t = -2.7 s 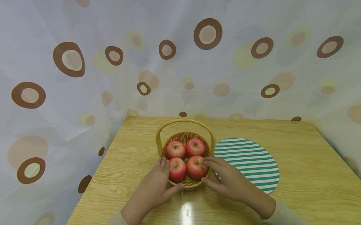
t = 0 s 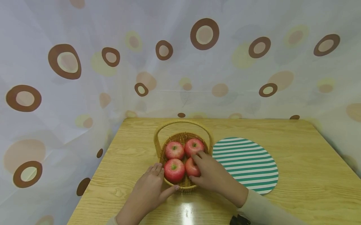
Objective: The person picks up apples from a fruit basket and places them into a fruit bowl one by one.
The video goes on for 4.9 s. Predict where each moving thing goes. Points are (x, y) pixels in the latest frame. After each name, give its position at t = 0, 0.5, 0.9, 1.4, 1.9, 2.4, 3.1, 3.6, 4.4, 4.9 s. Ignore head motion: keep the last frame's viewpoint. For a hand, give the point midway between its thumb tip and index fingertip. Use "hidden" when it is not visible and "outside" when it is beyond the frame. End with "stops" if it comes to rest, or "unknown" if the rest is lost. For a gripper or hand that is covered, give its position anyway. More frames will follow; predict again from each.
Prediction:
red apple: (195, 167) (195, 167) (194, 167) (194, 166) (195, 167) (202, 169) (214, 172) (221, 170) (240, 160) (248, 153)
right hand: (195, 165) (195, 167) (195, 167) (192, 163) (194, 165) (200, 167) (210, 169) (218, 167) (237, 157) (245, 150)

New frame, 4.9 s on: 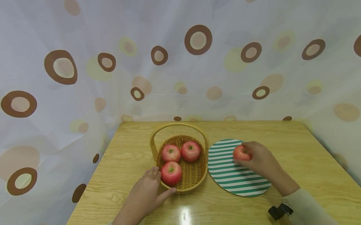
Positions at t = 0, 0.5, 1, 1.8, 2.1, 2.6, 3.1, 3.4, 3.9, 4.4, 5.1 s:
red apple: (243, 154) (244, 151) stops
right hand: (240, 151) (242, 147) (241, 144) (242, 143) (239, 144) (229, 147) (220, 156) (212, 159) (205, 161) (196, 166) (187, 169)

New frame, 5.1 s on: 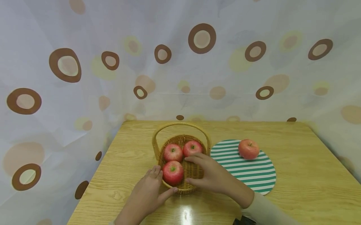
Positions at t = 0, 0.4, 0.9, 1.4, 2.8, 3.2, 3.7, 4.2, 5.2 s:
red apple: (173, 173) (173, 173) (173, 173) (173, 172) (175, 172) (179, 171) (184, 170) (189, 170) (208, 169)
right hand: (189, 168) (185, 167) (181, 167) (178, 167) (176, 170) (179, 169) (183, 167) (190, 169) (208, 168)

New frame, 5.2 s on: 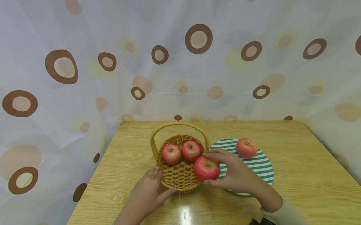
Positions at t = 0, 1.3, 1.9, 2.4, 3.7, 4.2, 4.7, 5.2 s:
red apple: (206, 169) (221, 162) (221, 158) (220, 157) (221, 149) stops
right hand: (206, 167) (220, 160) (220, 156) (219, 154) (220, 147) (221, 146) (218, 150) (213, 158)

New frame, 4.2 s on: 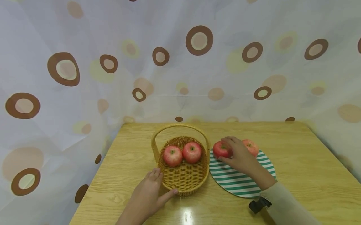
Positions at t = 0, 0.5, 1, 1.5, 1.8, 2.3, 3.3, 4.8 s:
right hand: (222, 147) (220, 152) (214, 159) (210, 162) (206, 165) (196, 167) (188, 168) (181, 160)

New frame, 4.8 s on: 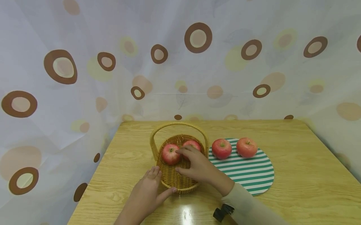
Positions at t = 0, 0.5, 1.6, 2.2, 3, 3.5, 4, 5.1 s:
right hand: (180, 159) (178, 157) (175, 153) (174, 152) stops

